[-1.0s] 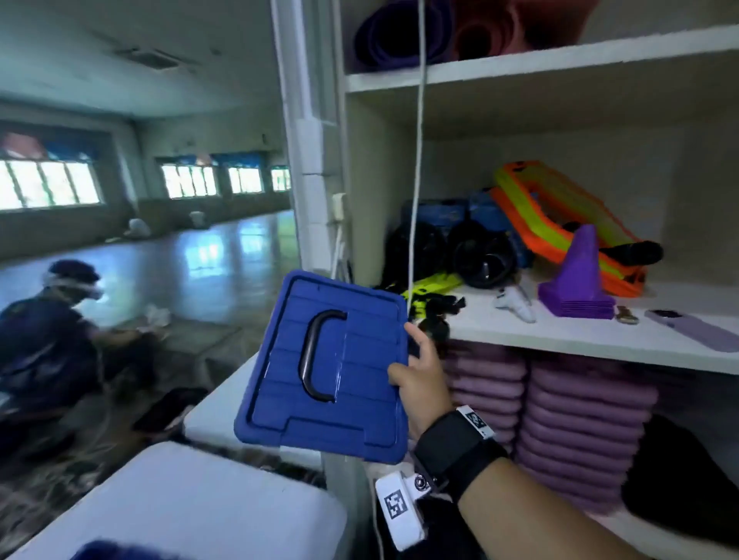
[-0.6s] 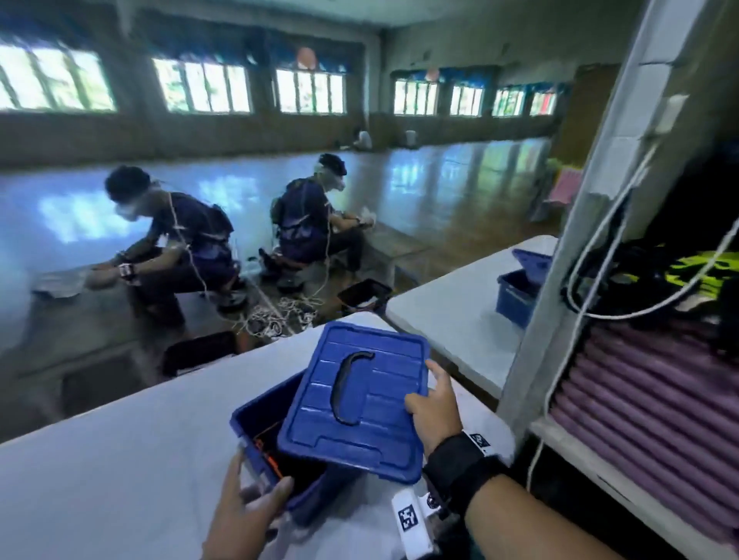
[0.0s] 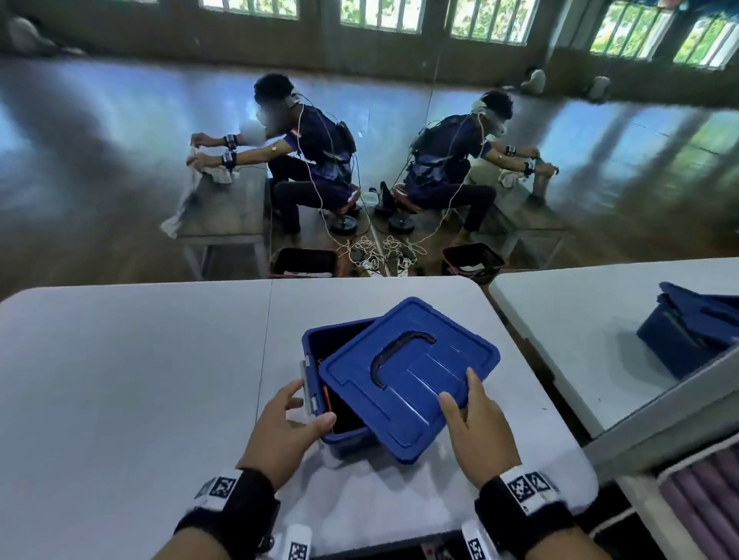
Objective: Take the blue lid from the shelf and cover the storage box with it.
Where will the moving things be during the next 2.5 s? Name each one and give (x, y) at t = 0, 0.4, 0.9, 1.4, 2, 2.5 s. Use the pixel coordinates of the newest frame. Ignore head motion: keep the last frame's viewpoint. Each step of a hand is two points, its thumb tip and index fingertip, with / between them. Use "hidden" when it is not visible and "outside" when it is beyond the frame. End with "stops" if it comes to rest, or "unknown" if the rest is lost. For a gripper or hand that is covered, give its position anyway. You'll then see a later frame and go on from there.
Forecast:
blue lid with black handle: (409, 374) (400, 371) (386, 367) stops
left hand: (332, 414)/(305, 377) (327, 403)/(322, 396) (313, 381)/(311, 373) (306, 376)/(293, 366) (319, 381)/(306, 373) (324, 383)/(307, 372)
right hand: (445, 392)/(467, 367) (466, 375)/(469, 357) (459, 367)/(459, 372) (455, 369)/(460, 351) (463, 364)/(457, 350) (448, 368)/(447, 349)

